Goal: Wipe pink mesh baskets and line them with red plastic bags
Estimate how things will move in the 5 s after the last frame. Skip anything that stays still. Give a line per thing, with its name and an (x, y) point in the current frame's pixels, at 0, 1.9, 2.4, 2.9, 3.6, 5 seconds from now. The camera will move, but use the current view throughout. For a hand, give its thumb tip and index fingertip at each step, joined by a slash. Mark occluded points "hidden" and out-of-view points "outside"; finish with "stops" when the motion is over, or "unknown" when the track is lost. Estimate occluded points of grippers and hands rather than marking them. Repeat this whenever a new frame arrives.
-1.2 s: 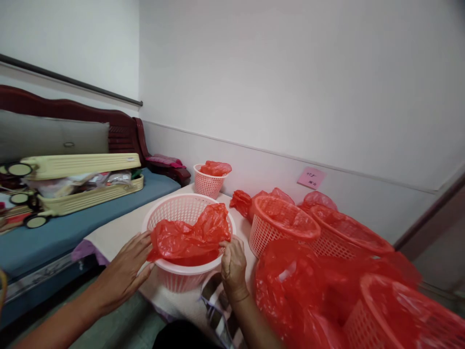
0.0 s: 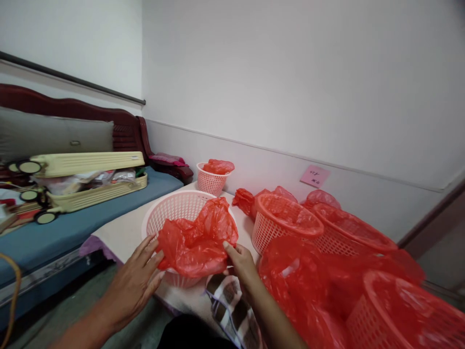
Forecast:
pale pink mesh basket: (186, 238) (184, 262) (178, 270) (174, 273) (169, 275) (178, 276)
red plastic bag: (198, 242) (185, 269) (185, 275) (179, 274) (172, 275) (183, 276)
left hand: (161, 271)/(165, 254) (173, 210)/(169, 213) (203, 215)/(201, 216) (204, 196)/(200, 200) (202, 198)/(195, 200) (212, 197)/(204, 199)

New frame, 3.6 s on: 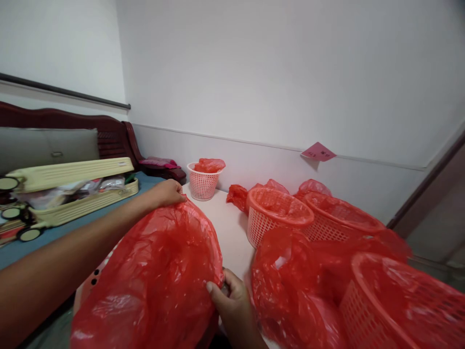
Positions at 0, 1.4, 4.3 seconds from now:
pale pink mesh basket: (151, 281) (164, 281) (182, 268)
red plastic bag: (154, 281) (170, 281) (189, 255)
left hand: (186, 199)/(179, 202) (197, 197)/(190, 199) (132, 233)/(134, 232)
right hand: (209, 286)/(212, 290) (226, 237)/(231, 218) (229, 224)/(227, 224)

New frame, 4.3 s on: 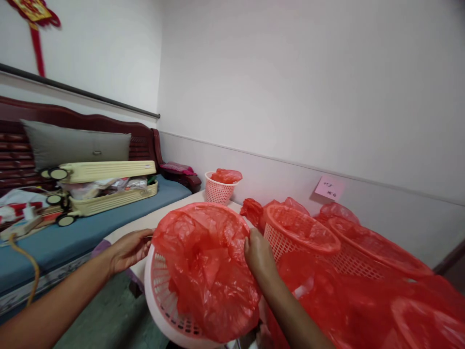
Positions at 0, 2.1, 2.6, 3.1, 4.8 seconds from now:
pale pink mesh basket: (202, 276) (204, 257) (204, 253) (203, 249) (206, 245)
red plastic bag: (209, 264) (205, 246) (209, 236) (212, 227) (207, 233)
left hand: (159, 233)/(161, 232) (162, 254)/(164, 248) (158, 241)/(162, 243) (164, 229)/(167, 236) (170, 247)/(177, 249)

